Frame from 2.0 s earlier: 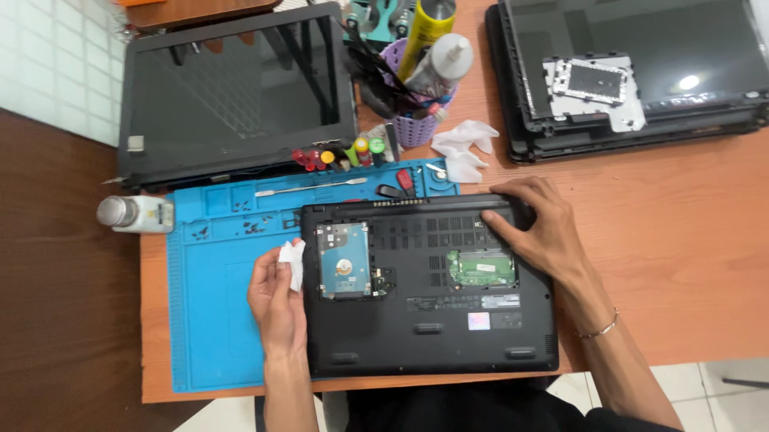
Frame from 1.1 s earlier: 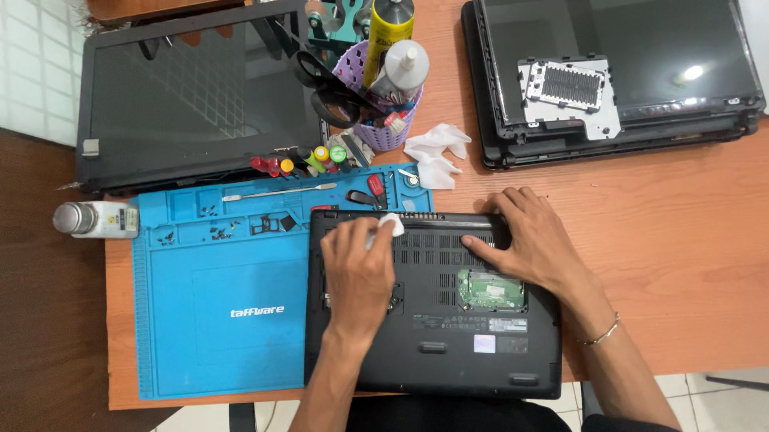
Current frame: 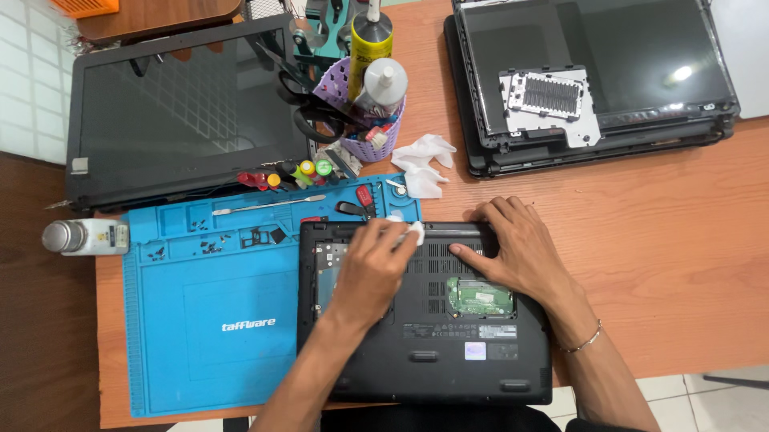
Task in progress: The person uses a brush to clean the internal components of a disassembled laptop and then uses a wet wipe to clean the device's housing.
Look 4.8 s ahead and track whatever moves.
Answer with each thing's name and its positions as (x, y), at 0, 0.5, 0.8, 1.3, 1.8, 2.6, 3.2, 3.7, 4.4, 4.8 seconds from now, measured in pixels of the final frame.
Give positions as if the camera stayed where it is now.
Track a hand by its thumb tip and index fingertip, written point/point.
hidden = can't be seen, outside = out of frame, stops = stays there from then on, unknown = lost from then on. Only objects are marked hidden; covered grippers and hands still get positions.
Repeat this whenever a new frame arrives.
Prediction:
white wet wipe: (411, 230) (412, 234) (331, 230) (353, 237) (365, 232) (348, 231) (341, 233) (337, 230) (321, 205) (283, 172)
purple mesh cup of tools: (364, 118) (364, 118) (364, 118) (364, 118) (364, 118) (364, 118) (375, 119) (391, 121) (411, 107) (423, 95)
left hand: (397, 251)/(413, 231) (397, 254)/(413, 235) (324, 245)/(331, 230) (338, 242)/(348, 234) (353, 238)/(360, 232) (341, 238)/(347, 230) (338, 238)/(343, 229) (334, 235)/(338, 227) (314, 188)/(331, 194) (291, 148)/(304, 157)
right hand: (454, 252)/(478, 222) (453, 251)/(478, 219) (454, 251)/(473, 220) (456, 249)/(470, 220) (454, 248)/(469, 219) (441, 201)/(453, 173) (372, 167)/(397, 91) (383, 167)/(413, 89) (395, 151)/(428, 73) (402, 131)/(443, 58)

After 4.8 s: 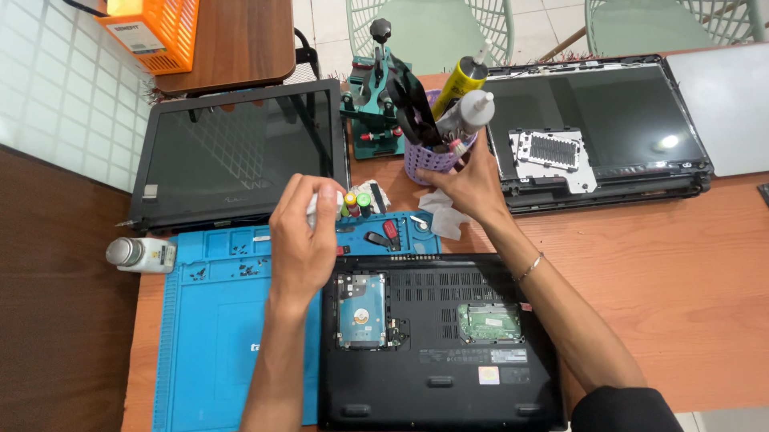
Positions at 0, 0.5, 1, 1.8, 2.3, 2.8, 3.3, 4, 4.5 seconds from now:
white wet wipe: (320, 205) (329, 154) (384, 147) (395, 125) (397, 119) hidden hidden hidden hidden
purple mesh cup of tools: (437, 146) (442, 126) (439, 122) (437, 89) stops
left hand: (329, 186)/(337, 194) (343, 138)/(343, 148) (394, 134)/(400, 127) (402, 104)/(411, 103) (407, 95)/(410, 98) (346, 136)/(357, 136) (349, 166)/(349, 168) (352, 174)/(349, 170) (351, 176)/(351, 174)
right hand: (417, 175)/(454, 117) (421, 155)/(463, 97) (436, 153)/(462, 98) (490, 122)/(466, 73) (490, 105)/(467, 69) (447, 155)/(426, 136) (416, 162)/(414, 139) (417, 161)/(412, 143) (420, 165)/(411, 149)

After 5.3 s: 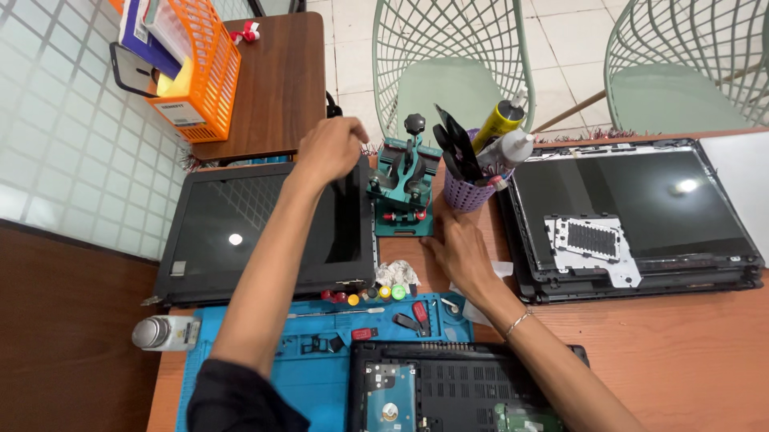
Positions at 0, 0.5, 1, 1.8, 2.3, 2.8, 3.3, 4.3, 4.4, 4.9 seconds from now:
white wet wipe: hidden hidden hidden (390, 147) (417, 198) (425, 197) (423, 198) (400, 281) (397, 319) (329, 396)
black laptop with exposed hard drive: (471, 406) (471, 406) (471, 406) (471, 406) (471, 406) (471, 406) (471, 406) (471, 406) (471, 406) outside
left hand: (344, 140)/(361, 141) (376, 149)/(380, 141) (378, 151)/(380, 144) (405, 141)/(401, 142) (424, 177)/(436, 179) (430, 178)/(439, 177) (433, 180)/(441, 173) (437, 263)/(428, 258) (428, 305)/(422, 299) (344, 378)/(331, 390)
right hand: (424, 238)/(437, 221) (425, 234)/(433, 221) (430, 232)/(433, 217) (514, 199)/(528, 161) (481, 200)/(482, 148) (479, 204)/(485, 150) (479, 205)/(487, 148) (513, 294)/(509, 267) (501, 318)/(502, 295) (554, 354)/(578, 343)

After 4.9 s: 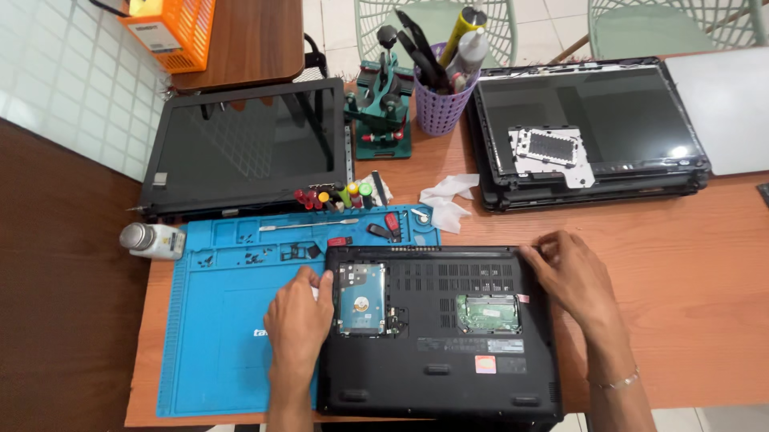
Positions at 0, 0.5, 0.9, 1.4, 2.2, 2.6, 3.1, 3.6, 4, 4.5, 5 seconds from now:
white wet wipe: (315, 292) (319, 302) (322, 307) (357, 280) (409, 250) (414, 248) (439, 242) (452, 240) (458, 240) (451, 242) (449, 251)
left hand: (328, 275)/(318, 289) (336, 283)/(325, 292) (337, 285)/(327, 297) (360, 275)/(361, 259) (398, 274)/(412, 249) (397, 277)/(417, 250) (421, 265)/(439, 246) (432, 261)/(453, 242) (431, 258)/(456, 238) (424, 264)/(450, 246) (431, 273)/(452, 255)
right hand: (521, 251)/(544, 244) (527, 267)/(551, 243) (524, 263)/(547, 239) (465, 277)/(466, 232) (455, 281)/(459, 233) (458, 281)/(463, 235) (460, 282)/(465, 236) (461, 282)/(468, 236) (464, 283)/(471, 236) (482, 282)/(492, 238) (501, 280)/(509, 237)

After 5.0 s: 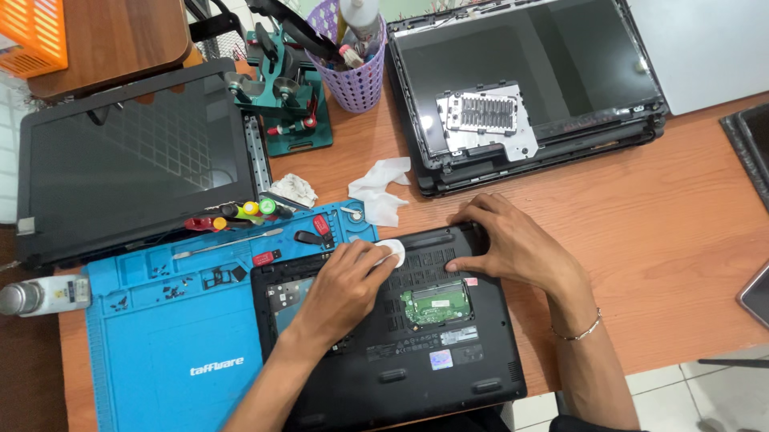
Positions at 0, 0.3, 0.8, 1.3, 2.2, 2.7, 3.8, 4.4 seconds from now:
white wet wipe: (392, 251) (438, 238) (438, 240) (427, 234) (333, 275) (336, 290) (348, 289) (307, 278)
left hand: (376, 277)/(395, 255) (419, 270)/(436, 245) (417, 267)/(439, 243) (411, 263)/(429, 238) (334, 319)/(345, 278) (344, 327)/(339, 285) (354, 321)/(348, 283) (310, 307)/(304, 268)
right hand: (451, 272)/(456, 223) (456, 267)/(460, 222) (456, 269)/(462, 222) (457, 270)/(463, 224) (394, 285)/(385, 250) (376, 294)/(364, 245) (376, 296)/(364, 249) (375, 297)/(363, 252)

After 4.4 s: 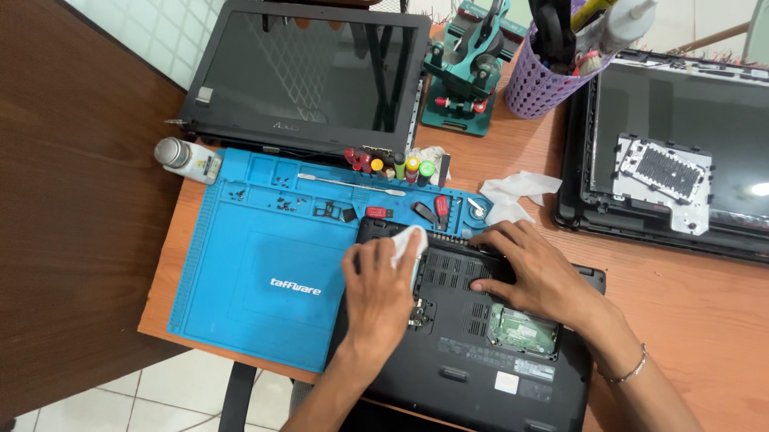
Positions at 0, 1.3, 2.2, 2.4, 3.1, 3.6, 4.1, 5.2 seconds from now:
white wet wipe: (410, 242) (468, 259) (479, 301) (482, 267) (484, 296) (462, 287) (452, 279) (442, 252)
left hand: (400, 271)/(413, 232) (455, 296)/(476, 263) (451, 326)/(472, 300) (449, 307)/(472, 278) (455, 330)/(482, 302) (443, 338)/(462, 296) (442, 337)/(452, 288) (439, 313)/(440, 264)
right hand: (472, 292)/(476, 244) (480, 295)/(490, 241) (504, 306)/(510, 242) stops

